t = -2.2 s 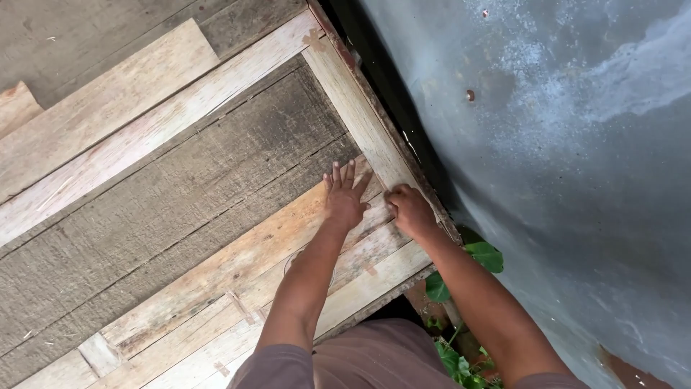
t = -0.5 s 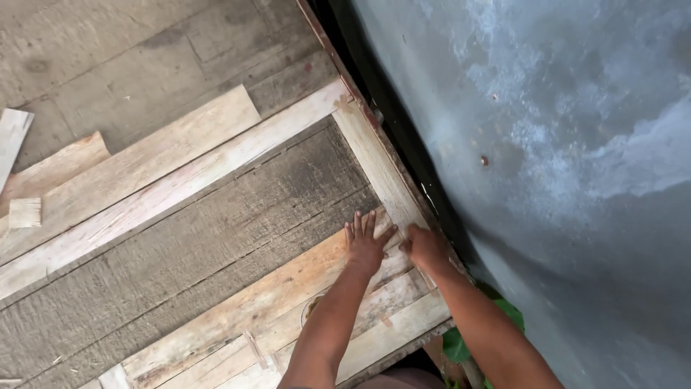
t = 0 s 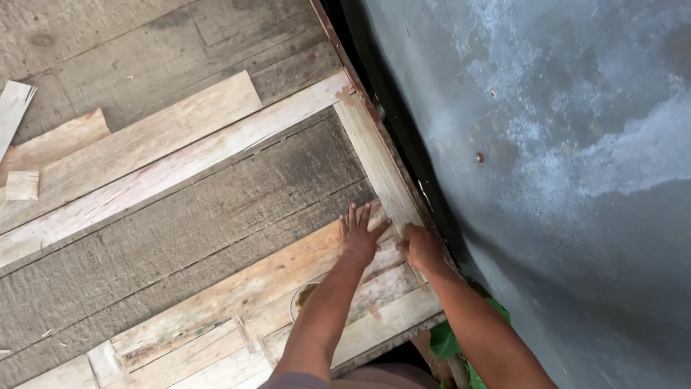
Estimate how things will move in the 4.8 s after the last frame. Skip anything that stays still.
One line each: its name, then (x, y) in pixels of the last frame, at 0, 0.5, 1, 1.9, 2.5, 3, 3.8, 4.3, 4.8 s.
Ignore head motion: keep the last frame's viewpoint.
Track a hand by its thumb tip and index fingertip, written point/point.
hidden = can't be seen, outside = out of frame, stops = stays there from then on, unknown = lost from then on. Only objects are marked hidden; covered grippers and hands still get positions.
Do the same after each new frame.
clear bowl with brown sponge: (306, 299) (306, 299) (306, 299) (306, 299) (306, 299) (321, 301) outside outside outside
left hand: (378, 247)/(388, 220) (378, 247)/(386, 220) (379, 245)/(387, 219) (379, 248)/(387, 221) (389, 244)/(392, 226) (326, 311)/(304, 299) outside outside outside
right hand: (400, 247)/(409, 242) (392, 230)/(404, 237) (395, 243)/(406, 242) (400, 247)/(409, 246) (407, 242)/(415, 242) (344, 288)/(344, 270) outside/(187, 387) outside (8, 365)/(12, 346)

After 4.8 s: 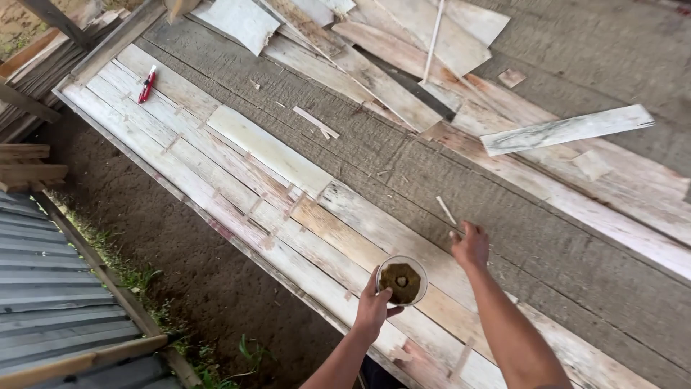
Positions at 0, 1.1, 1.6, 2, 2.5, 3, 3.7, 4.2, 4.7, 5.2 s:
clear bowl with brown sponge: (401, 282) (298, 204) (255, 170) (268, 139) (259, 115) (208, 70) (222, 13) (238, 9) (247, 15) (260, 26)
small wood sliver: (446, 211) (365, 193) hidden hidden hidden hidden hidden hidden hidden hidden
thin pale veneer offcuts: (315, 122) (315, 122) (315, 122) (315, 120) (318, 115) (267, 64) (274, 13) outside stops
wide white veneer sheet: (240, 19) (240, 19) (240, 19) (240, 19) (240, 19) (240, 19) (240, 19) (240, 19) (240, 19) (236, 4)
left hand: (389, 291)/(380, 267) (278, 203)/(282, 189) (234, 169)/(241, 155) (250, 134)/(256, 124) (242, 108)/(250, 102) (191, 65)/(200, 60) (204, 5)/(216, 9) (223, 3)/(227, 3) (222, 23)/(226, 28) (229, 24)/(234, 37)
right hand: (453, 231)/(461, 223) (360, 196)/(367, 189) (309, 162)/(319, 157) (320, 132)/(331, 124) (321, 132)/(326, 134) (256, 76)/(261, 81) (270, 19)/(274, 21) outside outside/(260, 10) (264, 10)/(271, 25)

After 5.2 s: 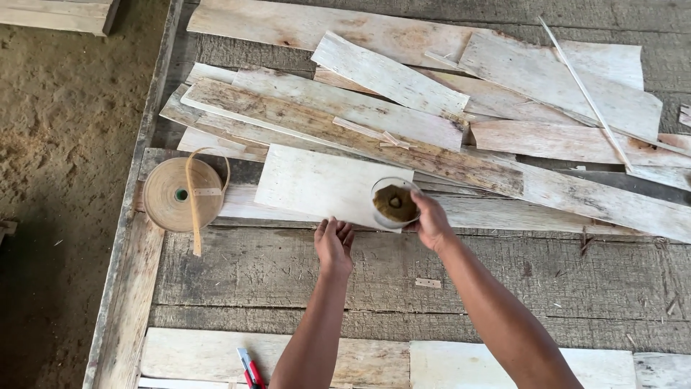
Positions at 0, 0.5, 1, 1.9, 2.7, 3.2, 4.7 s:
clear bowl with brown sponge: (395, 202) (411, 133) (368, 156) (275, 175) (282, 162) (290, 170) (289, 214)
wide white veneer sheet: (333, 186) (337, 120) (350, 126) stops
long brown veneer strip: (254, 135) (254, 135) (254, 135) (254, 135) (247, 128) (296, 147) (313, 248)
short narrow stained veneer strip: hidden hidden hidden hidden hidden (301, 122) (358, 200)
left hand: (332, 218)/(326, 222) (334, 152)/(337, 154) (309, 175)/(317, 172) (263, 185)/(256, 186) (281, 182)/(271, 183) (286, 186)/(275, 189) (350, 235)/(334, 224)
right hand: (410, 185)/(405, 191) (431, 115)/(421, 121) (389, 139)/(378, 146) (355, 182)/(349, 169) (380, 145)/(374, 134) (400, 150)/(392, 141) (411, 269)/(412, 269)

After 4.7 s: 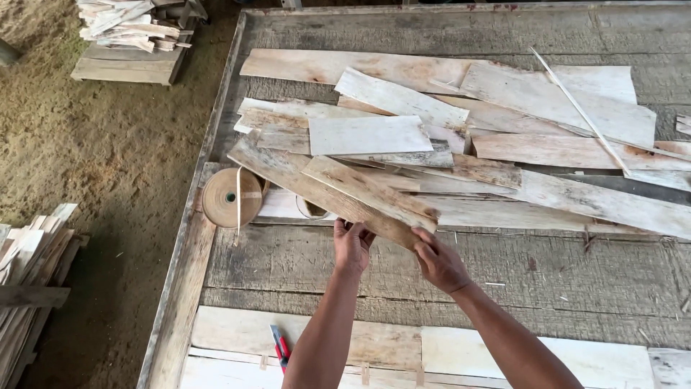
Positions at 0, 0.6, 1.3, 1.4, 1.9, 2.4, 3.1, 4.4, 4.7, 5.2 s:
long brown veneer strip: (329, 197) (314, 274) (320, 307) (318, 306) (308, 294) (308, 292) (318, 277) (319, 295) (312, 293) (305, 296)
short narrow stained veneer strip: (370, 193) (366, 254) (360, 269) (359, 268) (355, 258) (378, 242) (392, 246) stops
left hand: (364, 224)/(351, 215) (370, 296)/(354, 285) (363, 327)/(351, 318) (361, 325)/(348, 317) (352, 315)/(339, 309) (357, 310)/(343, 306) (354, 284)/(346, 277) (343, 322)/(335, 273) (328, 317)/(331, 272) (323, 320)/(326, 274)
right hand: (416, 251)/(417, 249) (429, 300)/(420, 283) (430, 288)/(422, 281) (431, 284)/(421, 280) (403, 271)/(403, 251) (423, 250)/(430, 243) (418, 281)/(416, 273) (406, 300)/(420, 277) (402, 301)/(414, 277) (395, 303)/(406, 279)

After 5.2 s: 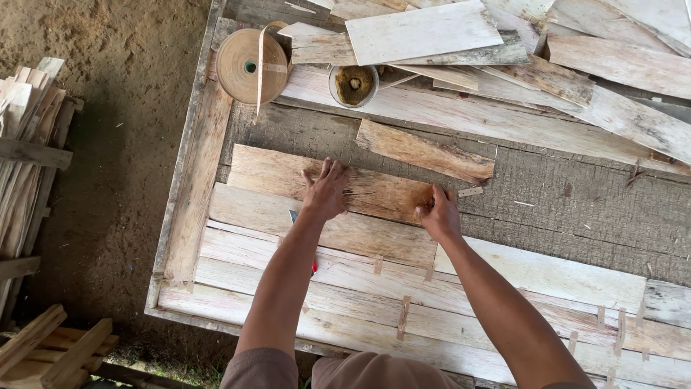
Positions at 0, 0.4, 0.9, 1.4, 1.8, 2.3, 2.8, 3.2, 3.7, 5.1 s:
long brown veneer strip: (333, 186) (329, 190) (319, 183) (318, 182) (316, 182) (318, 183) (313, 183) (312, 180) (315, 181) (308, 171)
red utility knife: (314, 265) (314, 265) (314, 265) (314, 265) (314, 265) (314, 265) (281, 258) (272, 237) (308, 208) (324, 168)
left hand: (345, 213)/(353, 169) (343, 212)/(356, 171) (329, 204)/(349, 174) (327, 208)/(347, 174) (327, 202)/(347, 177) (310, 199)/(320, 174) (278, 205)/(300, 184) (280, 198)/(303, 184) (280, 196)/(304, 185) (292, 155)/(301, 144)
right hand: (419, 207)/(436, 186) (416, 208)/(431, 186) (408, 206)/(422, 184) (408, 207)/(420, 184) (409, 209)/(419, 185) (405, 216)/(414, 193) (293, 251)/(309, 227) (289, 246)/(296, 228) (318, 213)/(336, 203) (335, 172)/(345, 171)

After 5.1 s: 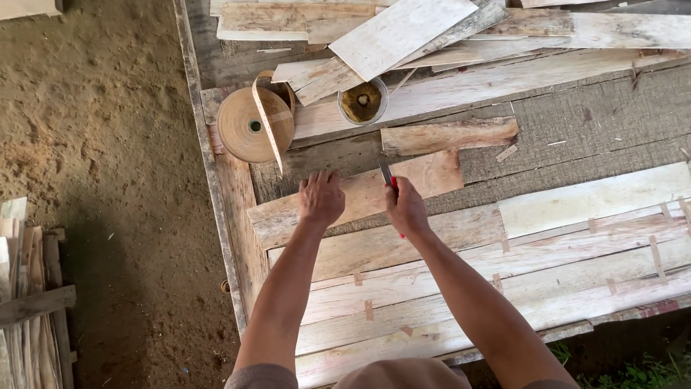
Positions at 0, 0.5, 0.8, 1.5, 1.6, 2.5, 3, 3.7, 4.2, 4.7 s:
red utility knife: (392, 189) (383, 192) (387, 205) (395, 239) (395, 245) (386, 206) (388, 206) (387, 207) (388, 212) (402, 257)
left hand: (337, 190)/(338, 175) (364, 207)/(359, 178) stops
right hand: (385, 188)/(391, 183) (373, 192)/(381, 187) (370, 191)/(381, 185) (382, 223)/(388, 212) (384, 227)/(390, 216) (374, 191)/(380, 189) (374, 191)/(381, 188) (373, 193)/(381, 190) (374, 198)/(381, 195) (382, 242)/(390, 229)

